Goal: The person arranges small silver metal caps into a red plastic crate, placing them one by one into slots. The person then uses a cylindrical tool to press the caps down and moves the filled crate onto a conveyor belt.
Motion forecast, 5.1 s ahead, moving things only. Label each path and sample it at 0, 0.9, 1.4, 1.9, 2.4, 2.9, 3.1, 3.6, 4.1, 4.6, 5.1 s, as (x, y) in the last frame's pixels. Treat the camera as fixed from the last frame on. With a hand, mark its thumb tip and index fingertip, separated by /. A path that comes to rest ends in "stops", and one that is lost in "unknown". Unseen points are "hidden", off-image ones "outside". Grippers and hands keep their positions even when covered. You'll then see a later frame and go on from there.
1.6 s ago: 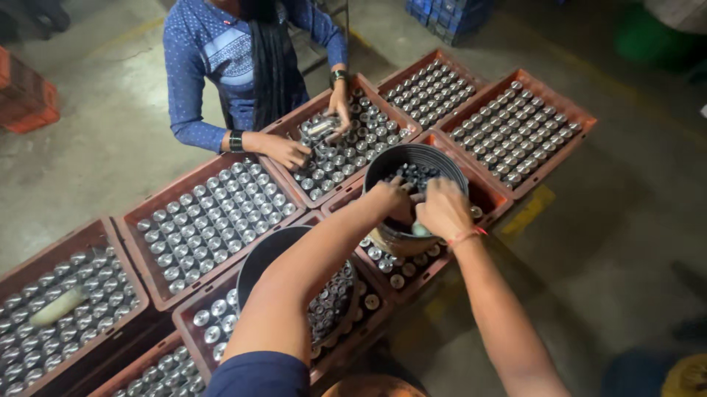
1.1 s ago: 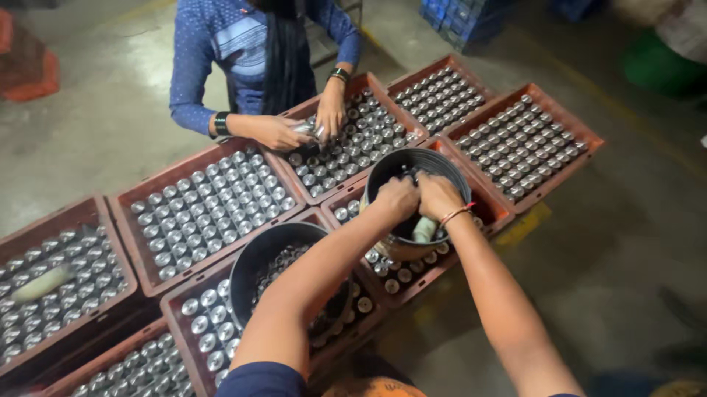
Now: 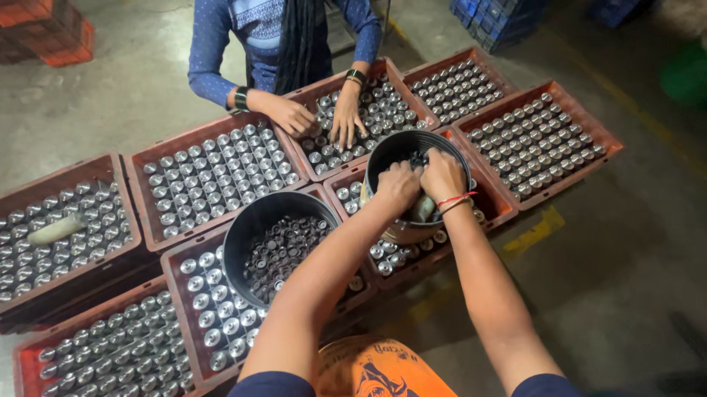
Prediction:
handful of small black caps: hidden (419, 159) (410, 158) (225, 293) outside outside outside outside outside outside outside
left hand: (418, 178)/(416, 174) (433, 149)/(423, 159) (422, 134)/(428, 156) (218, 266)/(230, 281) (46, 381)/(56, 384) outside outside outside (40, 391)/(58, 393) (48, 385)/(66, 391) outside
right hand: (426, 165)/(430, 157) (433, 136)/(430, 142) (437, 141)/(442, 136) (472, 130)/(478, 128) (109, 322)/(110, 314) (41, 356)/(39, 353) (49, 351)/(52, 349) (54, 347)/(64, 346) (37, 392)/(41, 382) (68, 372)/(73, 362) (64, 342)/(73, 341)

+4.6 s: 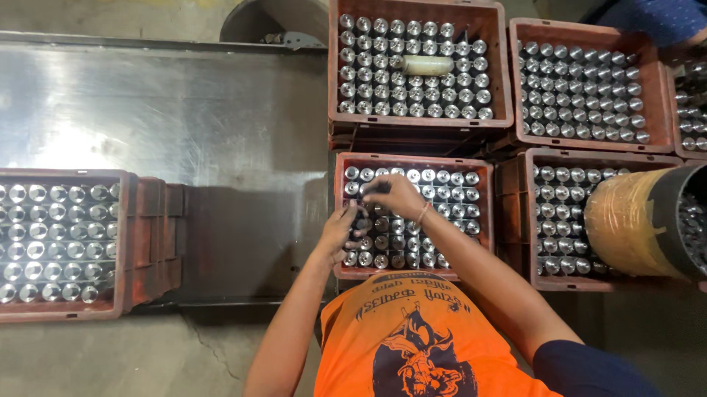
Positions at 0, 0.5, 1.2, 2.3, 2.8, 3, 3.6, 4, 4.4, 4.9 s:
handful of small black caps: (358, 223) (342, 236) (350, 222) (338, 219) (346, 235) (332, 237) stops
left hand: (355, 202)/(364, 214) (353, 224)/(353, 238) (356, 210)/(358, 224) (342, 209)/(349, 203) (347, 215)/(358, 217) (330, 219)/(342, 218) (325, 224)/(334, 230) stops
right hand: (368, 199)/(367, 193) (361, 171)/(362, 172) (361, 227)/(352, 208) (351, 199)/(347, 190) (376, 196)/(378, 187) (361, 190)/(363, 185) (359, 199)/(363, 199) (362, 214)/(361, 217) (351, 221)/(358, 220) (352, 223)/(359, 222)

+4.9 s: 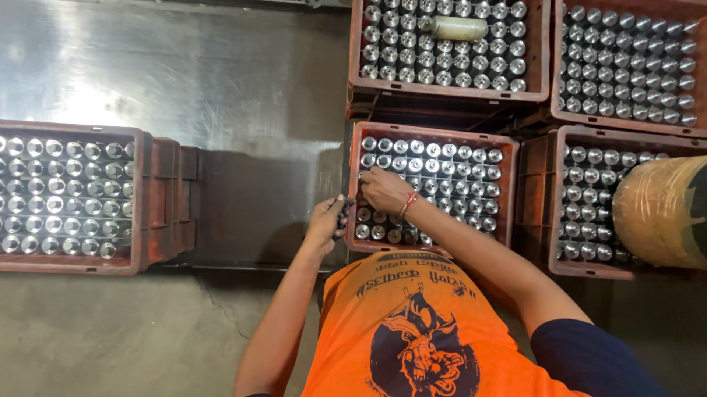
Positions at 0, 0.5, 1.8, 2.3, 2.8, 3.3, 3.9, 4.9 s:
handful of small black caps: (344, 213) (342, 218) (332, 226) (336, 223) (334, 218) (336, 217) (353, 207) (350, 208)
left hand: (342, 197)/(352, 203) (342, 199)/(352, 206) (331, 212)/(339, 215) (336, 207)/(343, 211) (338, 201)/(346, 207) (343, 202)/(349, 211) (357, 188)/(363, 205) (350, 188)/(356, 204)
right hand: (367, 195)/(373, 195) (367, 198)/(375, 202) (375, 191)/(376, 188) (368, 169)/(366, 168) (369, 179)/(366, 175) (368, 183)/(368, 184) (362, 206)/(358, 195) (374, 184)/(382, 172)

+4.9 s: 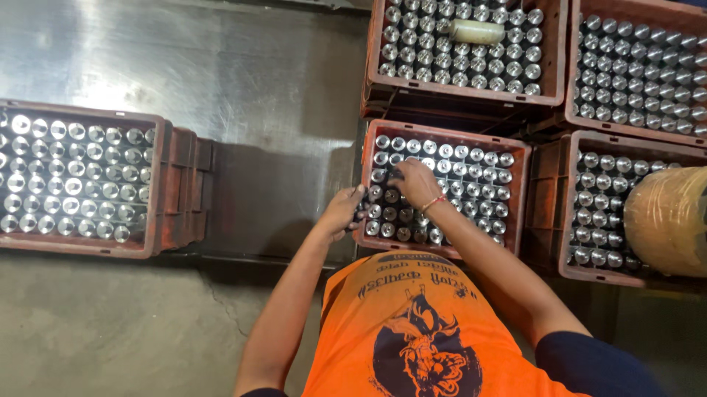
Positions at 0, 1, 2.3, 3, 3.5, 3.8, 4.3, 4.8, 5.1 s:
handful of small black caps: (361, 205) (351, 207) (352, 212) (361, 233) (358, 249) (333, 251) (351, 227) (348, 227) (340, 228)
left hand: (363, 185)/(367, 201) (351, 193)/(360, 197) (354, 195)/(359, 211) (376, 217)/(371, 237) (361, 227)/(364, 247) (335, 233)/(343, 242) (355, 214)/(354, 219) (352, 213)/(354, 214) (342, 221)/(348, 214)
right hand: (386, 182)/(394, 171) (377, 193)/(377, 192) (390, 195)/(394, 192) (380, 227)/(371, 217) (391, 212)/(395, 206) (377, 212)/(372, 207) (374, 215)/(373, 204) (387, 226)/(382, 215) (372, 228)/(373, 229)

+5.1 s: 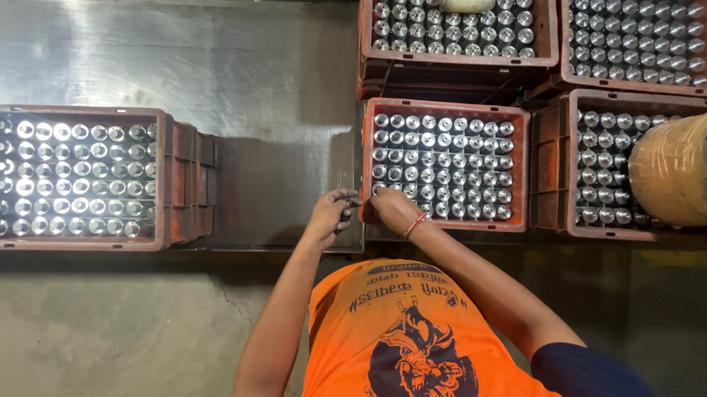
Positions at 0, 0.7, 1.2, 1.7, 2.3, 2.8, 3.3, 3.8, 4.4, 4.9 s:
handful of small black caps: (346, 210) (351, 211) (365, 209) (353, 213) (373, 203) (349, 197) (369, 201) (364, 193) (366, 194) (380, 183)
left hand: (347, 202)/(353, 195) (359, 200)/(366, 199) (372, 197)/(376, 204) (366, 201)/(365, 218) (384, 200)/(381, 204) (349, 185)/(355, 185) (381, 189)/(380, 197) (365, 174)/(371, 185) (374, 188)/(378, 187) (389, 180)/(386, 177)
right hand: (377, 208)/(379, 209) (379, 209)/(379, 194) (382, 209)/(378, 187) (396, 193)/(396, 193) (393, 195)/(397, 195) (400, 205)/(396, 205) (383, 200)/(386, 188) (400, 156)/(403, 147) (404, 120)/(413, 115) (398, 177)/(396, 171)

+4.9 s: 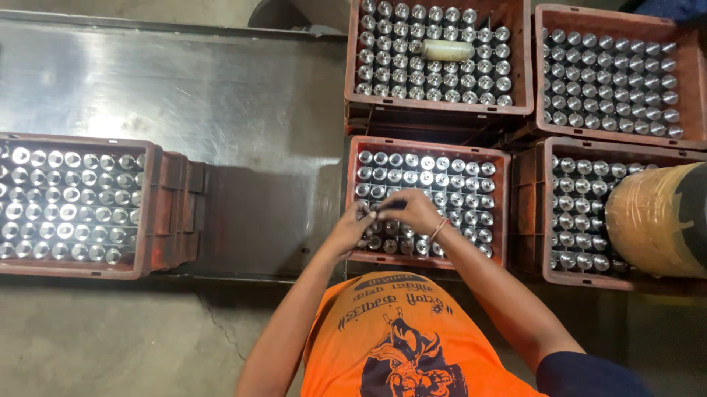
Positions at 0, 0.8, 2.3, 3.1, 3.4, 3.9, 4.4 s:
handful of small black caps: (363, 217) (358, 217) (367, 214) (370, 217) (350, 218) (357, 241) (360, 242)
left hand: (372, 215)/(370, 212) (365, 211)/(364, 202) (371, 203)/(379, 202) (375, 210)/(380, 200) (355, 206)/(361, 206) (363, 248)/(360, 241) (365, 246)/(359, 244)
right hand: (380, 214)/(379, 208) (370, 211)/(368, 201) (393, 210)/(393, 204) (387, 218)/(384, 212) (406, 211)/(415, 214) (390, 231)/(392, 222) (395, 232)/(390, 230)

